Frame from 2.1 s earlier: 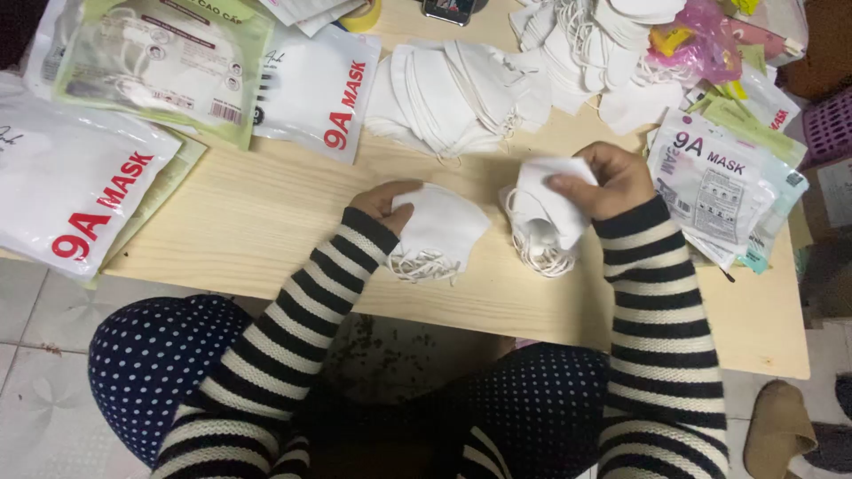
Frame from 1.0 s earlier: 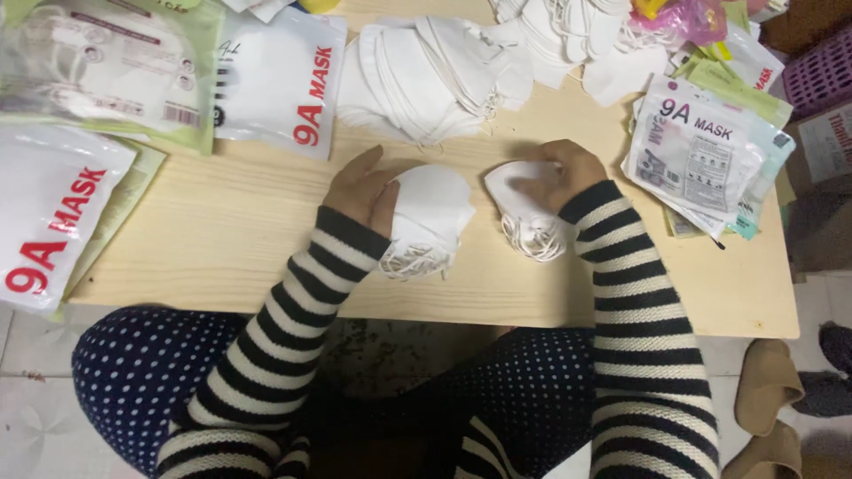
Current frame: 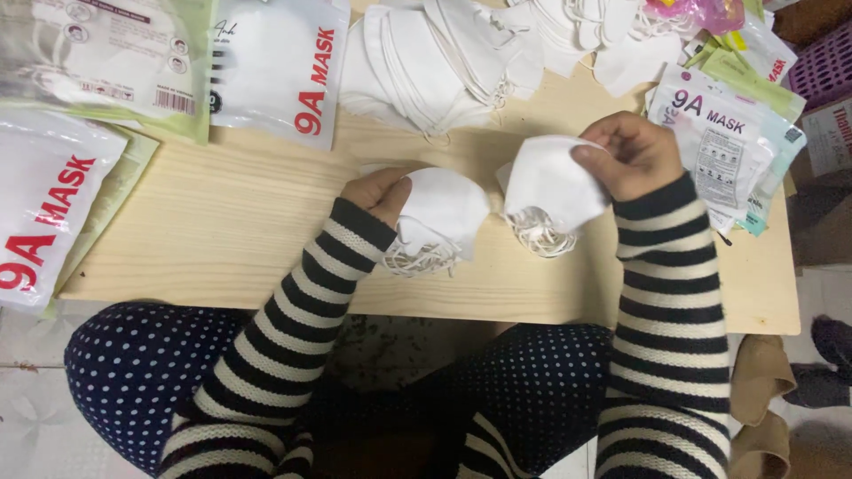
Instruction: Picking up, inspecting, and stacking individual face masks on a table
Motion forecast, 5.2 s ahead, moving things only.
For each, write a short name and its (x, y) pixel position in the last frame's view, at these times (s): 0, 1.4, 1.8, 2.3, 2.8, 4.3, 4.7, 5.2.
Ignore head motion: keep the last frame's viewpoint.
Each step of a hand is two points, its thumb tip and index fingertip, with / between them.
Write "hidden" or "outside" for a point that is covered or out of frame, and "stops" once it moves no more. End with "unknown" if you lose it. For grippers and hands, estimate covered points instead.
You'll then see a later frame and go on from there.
white folded face mask: (554, 184) (450, 218) (450, 219) hidden hidden hidden hidden hidden
white folded face mask: hidden (527, 190) (540, 186) (476, 219) (455, 226) (454, 220) hidden hidden
white folded face mask: hidden hidden hidden hidden hidden (550, 175) (468, 219) (454, 223)
left hand: (414, 174)/(416, 165) (418, 180)/(423, 180) (420, 180)/(422, 182) (414, 184)/(423, 191) (424, 185)/(434, 190) (421, 185)/(424, 185) (420, 183)/(424, 186) (428, 184)/(433, 187)
right hand: (572, 150)/(581, 137) (510, 190)/(523, 153) (549, 166)/(558, 155) (481, 192)/(486, 179) (453, 199)/(462, 187) (572, 134)/(583, 121) (461, 189)/(468, 179) (442, 198)/(450, 184)

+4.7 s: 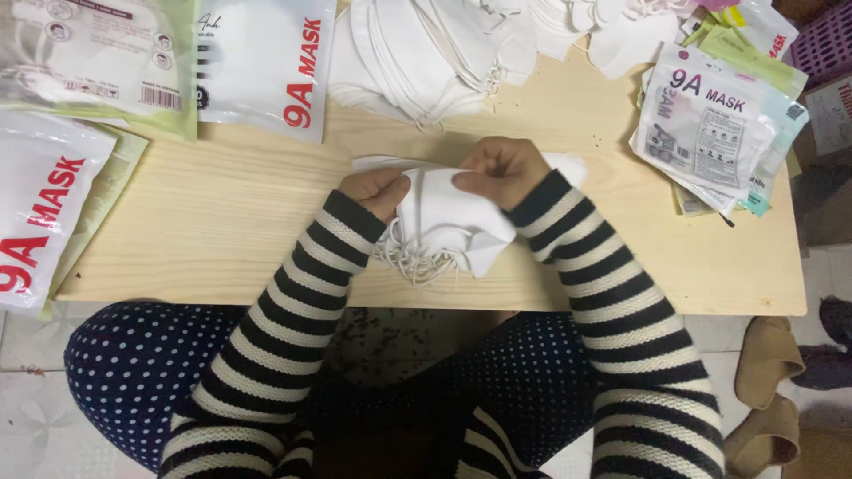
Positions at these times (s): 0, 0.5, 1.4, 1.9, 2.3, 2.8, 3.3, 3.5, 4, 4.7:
white folded face mask: (462, 212) (449, 216) (451, 213) (452, 209) (452, 211) (443, 208) hidden hidden hidden hidden
white folded face mask: hidden hidden (527, 183) (527, 183) (530, 183) (528, 198) (455, 216) (453, 217) (456, 211) (457, 211)
white folded face mask: hidden hidden hidden hidden hidden hidden hidden hidden (532, 182) (551, 179)
right hand: (454, 182)/(461, 171) (436, 191)/(444, 176) (521, 184)/(527, 148) (521, 186)/(525, 137) (525, 183)/(534, 152) (528, 158)/(538, 137) (444, 190)/(453, 177) (443, 207)/(451, 179) (526, 185)/(532, 142) (560, 149)/(572, 132)

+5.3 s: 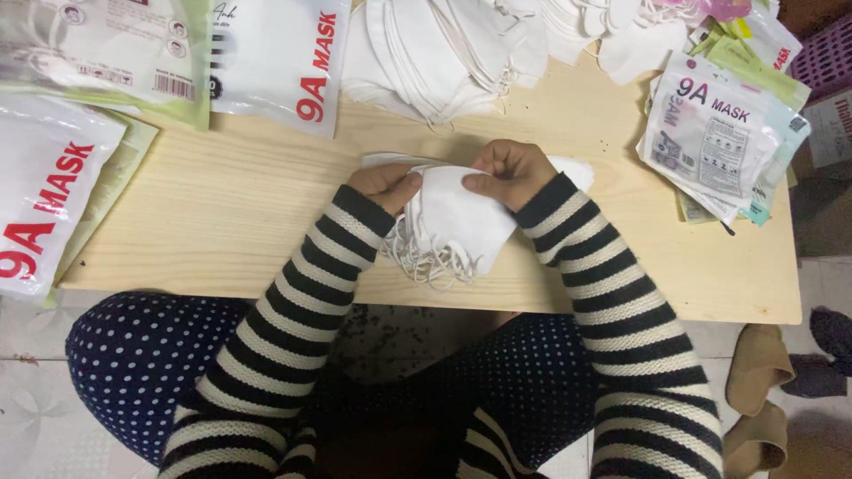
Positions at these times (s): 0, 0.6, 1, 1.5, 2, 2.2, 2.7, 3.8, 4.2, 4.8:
white folded face mask: hidden hidden (538, 184) (538, 184) (538, 183) (539, 185) (559, 182) (468, 215) stops
right hand: (464, 184)/(473, 173) (503, 197)/(505, 171) (534, 186)/(545, 150) (540, 185)/(554, 152) (537, 184)/(539, 154) (536, 185)/(544, 166) (559, 162)/(582, 131) (489, 213)/(500, 191) (541, 186)/(548, 148) (552, 171)/(561, 159)

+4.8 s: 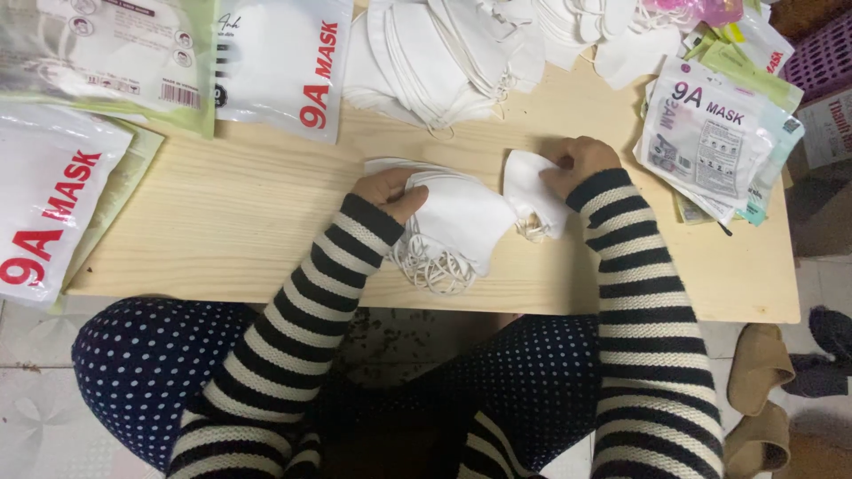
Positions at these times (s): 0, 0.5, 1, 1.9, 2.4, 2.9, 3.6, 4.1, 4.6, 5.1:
stack of white face masks: (445, 228) (442, 247) stops
white folded face mask: (535, 186) (532, 185) (463, 223) (453, 192) (450, 204) hidden hidden hidden hidden hidden
white folded face mask: hidden hidden (535, 151) (536, 160) (539, 178) (475, 220) (454, 188) (457, 195) (450, 199) hidden
white folded face mask: hidden hidden hidden hidden hidden (536, 155) (536, 155) (538, 166) (571, 142) (455, 213)
left hand: (424, 190)/(423, 171) (439, 194)/(435, 185) (435, 188)/(434, 185) (404, 165)/(402, 154) (410, 170)/(416, 168) (436, 170)/(447, 167) (395, 152)/(395, 140) (404, 157)/(408, 150) (406, 162)/(410, 153) (424, 173)/(437, 161)
right hand: (549, 175)/(557, 162) (543, 147)/(549, 135) (456, 201)/(463, 188) (536, 165)/(560, 144) (549, 149)/(556, 138) (477, 196)/(485, 189) (539, 147)/(548, 140) (533, 166)/(556, 150) (585, 131)/(606, 106) (464, 212)/(476, 196)

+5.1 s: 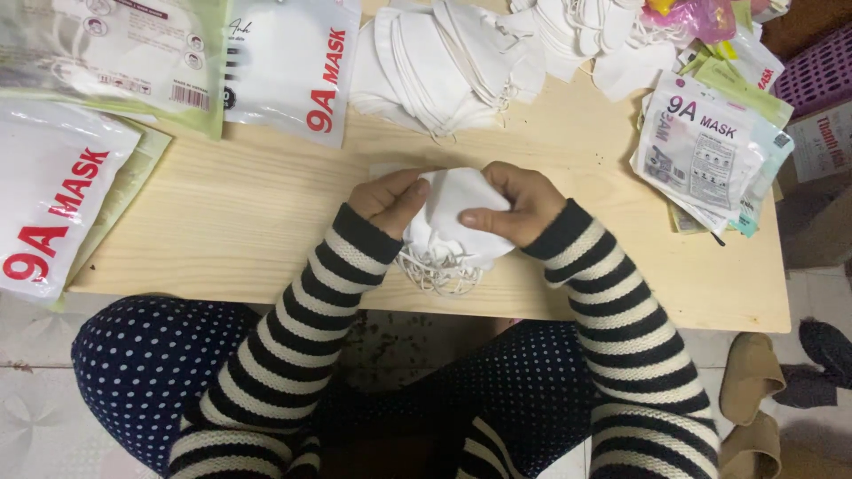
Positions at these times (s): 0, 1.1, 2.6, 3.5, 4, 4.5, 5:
stack of white face masks: (443, 258) (440, 229) (460, 116) (455, 111) stops
white folded face mask: (462, 213) (383, 143) (418, 195) (414, 197) hidden hidden hidden
white folded face mask: hidden hidden (483, 127) (519, 136) (438, 212) (439, 218) (440, 220)
left hand: (426, 177)/(439, 166) (306, 127)/(282, 109) (372, 162)/(384, 147) (383, 162)/(395, 149) (396, 169)/(411, 159) (407, 176)/(420, 164) (409, 181)/(421, 169)
right hand: (464, 216)/(476, 201) (480, 177)/(483, 158) (493, 126)/(508, 94) (540, 118)/(549, 109) (446, 192)/(453, 186) (490, 131)/(510, 112) (490, 145)/(521, 114)

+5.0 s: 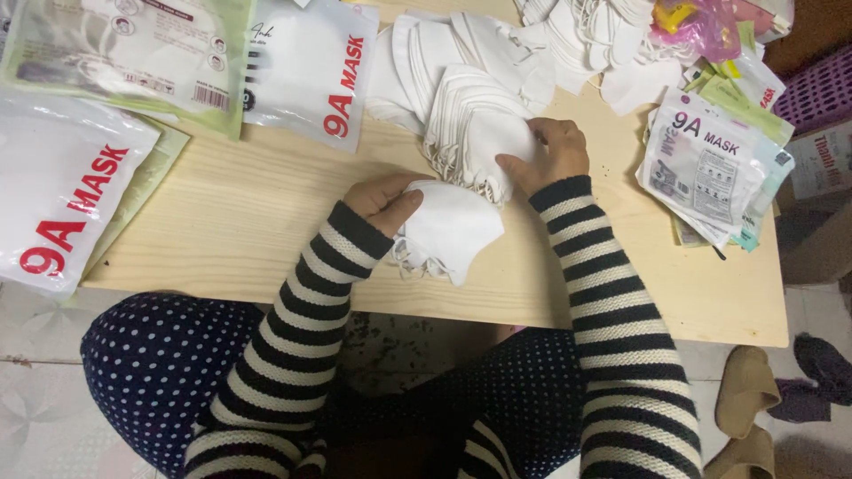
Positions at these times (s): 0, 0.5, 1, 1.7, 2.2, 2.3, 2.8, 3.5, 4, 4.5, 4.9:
white folded face mask: (499, 145) (512, 143) (455, 221) (447, 221) (447, 220) (449, 219) (422, 217) hidden hidden hidden hidden
white folded face mask: hidden hidden (495, 143) (495, 143) (505, 145) (525, 131) (474, 206) (447, 224) (454, 225) (453, 225) (447, 220)
white folded face mask: hidden hidden hidden hidden hidden hidden (501, 140) (501, 140) (501, 140) (494, 144) (520, 131)
left hand: (423, 187)/(434, 176) (412, 179)/(425, 170) (408, 172)/(423, 165) (421, 184)/(427, 177) (418, 185)/(427, 174) (416, 184)/(425, 173) (419, 182)/(425, 170) (412, 173)/(423, 171) (423, 191)/(429, 177) (426, 191)/(429, 175) (420, 185)/(422, 170)
right hand: (500, 154)/(531, 124) (552, 123)/(564, 118) (467, 191)/(474, 182) (493, 150)/(511, 139) (529, 129)/(536, 125) (548, 124)/(556, 122) (475, 190)/(477, 188) (448, 203)/(452, 203) (497, 158)/(528, 119) (519, 150)/(527, 140) (571, 123)/(571, 118)

